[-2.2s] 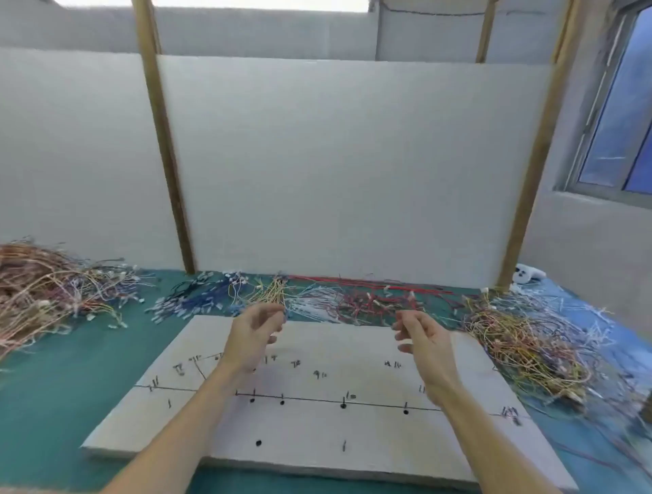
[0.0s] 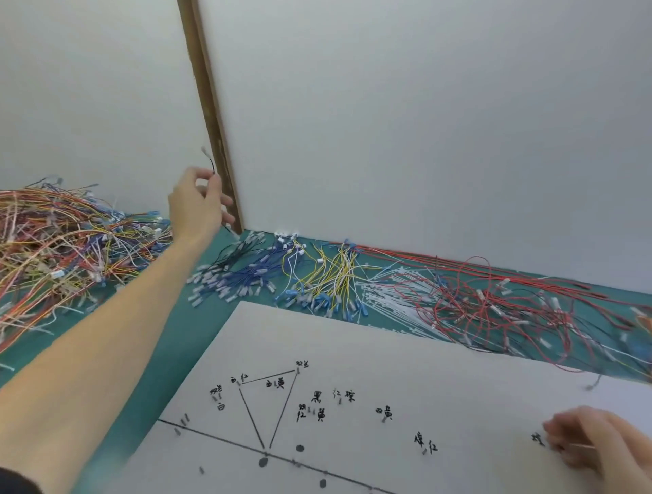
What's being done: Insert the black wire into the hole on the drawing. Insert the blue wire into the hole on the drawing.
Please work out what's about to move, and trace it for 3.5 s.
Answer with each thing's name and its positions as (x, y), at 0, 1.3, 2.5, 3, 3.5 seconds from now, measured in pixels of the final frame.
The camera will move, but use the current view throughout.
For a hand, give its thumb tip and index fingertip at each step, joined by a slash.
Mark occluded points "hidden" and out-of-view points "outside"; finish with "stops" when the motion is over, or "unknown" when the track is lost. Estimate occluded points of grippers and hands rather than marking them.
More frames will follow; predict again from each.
short black wire: hidden (321, 455) (295, 476) (298, 461) (298, 461)

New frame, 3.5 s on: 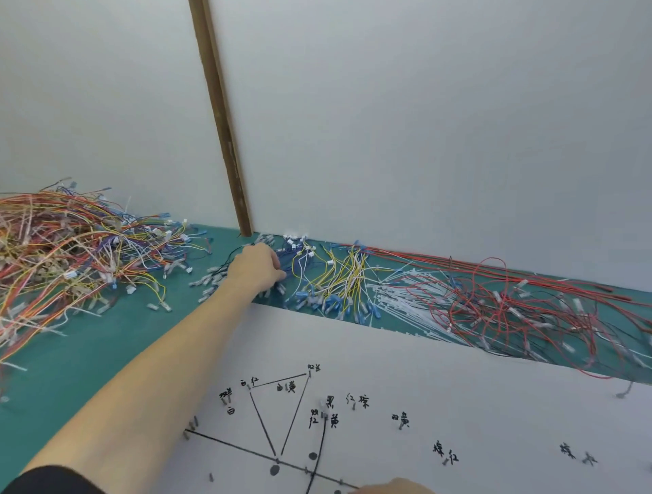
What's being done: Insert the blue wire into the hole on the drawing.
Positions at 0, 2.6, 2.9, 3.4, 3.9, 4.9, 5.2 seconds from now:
blue double wire with white connector: hidden (252, 175) (394, 416) (424, 472) outside (301, 440) (297, 438)

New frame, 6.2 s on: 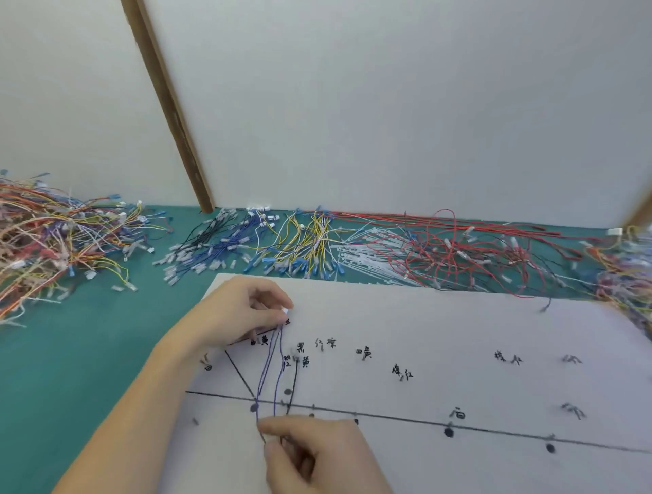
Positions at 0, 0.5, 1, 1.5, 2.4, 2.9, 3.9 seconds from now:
blue double wire with white connector: (268, 397) (286, 410) (282, 413) (275, 381) (255, 378) (251, 373) (242, 378)
left hand: (285, 318)/(289, 311) (280, 324)/(286, 319) (264, 357)/(265, 355) (244, 416)/(262, 415) (206, 351)/(212, 345) (191, 352)/(204, 345) (204, 348)/(208, 345)
right hand: (253, 453)/(232, 427) outside/(241, 465) outside/(272, 412) outside (240, 391)/(227, 389) (237, 398)/(222, 390) (244, 402)/(222, 389)

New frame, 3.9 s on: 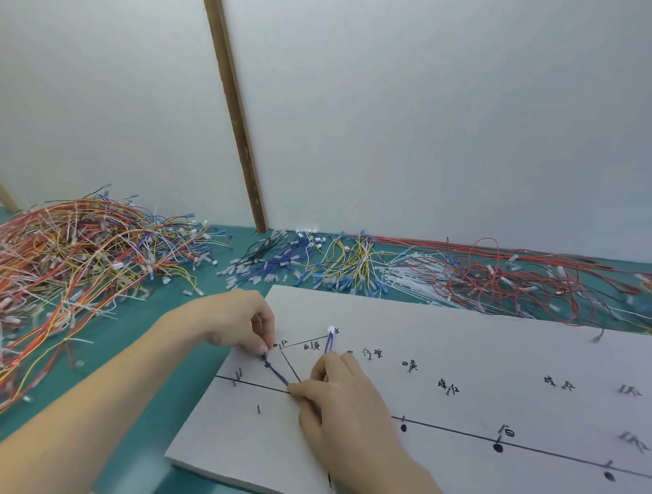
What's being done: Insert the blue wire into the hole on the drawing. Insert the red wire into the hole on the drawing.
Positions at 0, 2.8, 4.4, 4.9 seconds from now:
blue double wire with white connector: (288, 385) (317, 396) stops

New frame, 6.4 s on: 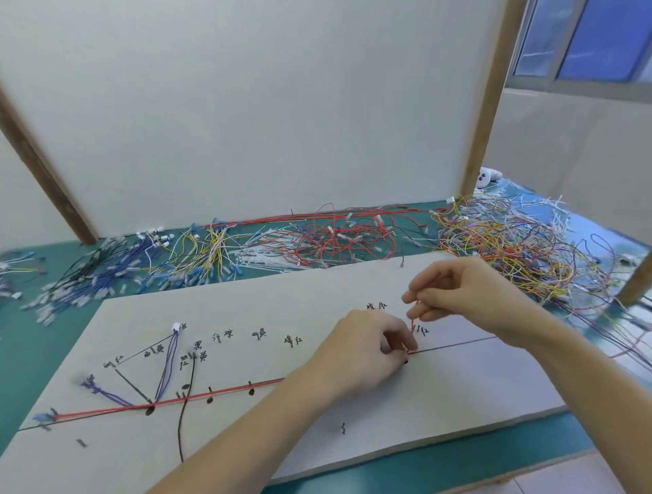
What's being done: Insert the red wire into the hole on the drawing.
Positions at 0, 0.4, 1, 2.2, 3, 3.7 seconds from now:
long red wire: (265, 383) (270, 377) (276, 376) (292, 371) (412, 312) outside
red and brown wire with blue terminal: hidden hidden hidden hidden (333, 224) (248, 121)
left hand: (401, 352)/(415, 348) (403, 347)/(418, 346) (403, 348)/(418, 345) (302, 235)/(308, 231) (329, 223)/(330, 217) (257, 31)/(261, 28)
right hand: (421, 295)/(415, 293) (418, 288)/(418, 280) (419, 293)/(412, 288) (411, 266)/(405, 267) (413, 270)/(407, 272) (426, 206)/(421, 205)

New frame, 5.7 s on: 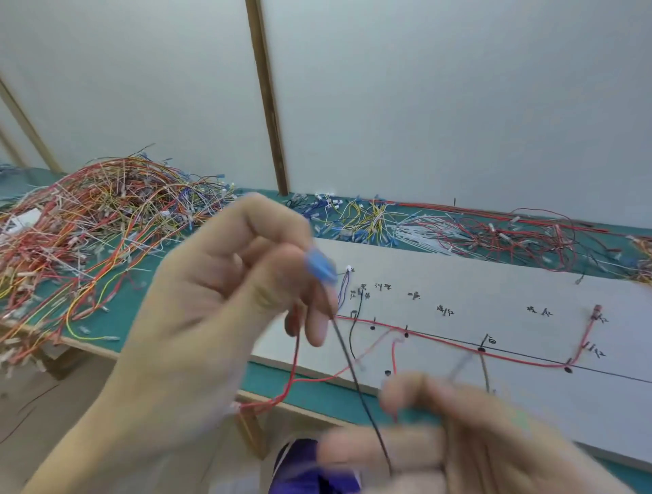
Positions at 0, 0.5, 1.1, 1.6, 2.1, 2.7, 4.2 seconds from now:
red and brown wire with blue terminal: hidden (329, 384) (345, 350) (336, 355) (352, 345) (363, 346) (399, 320)

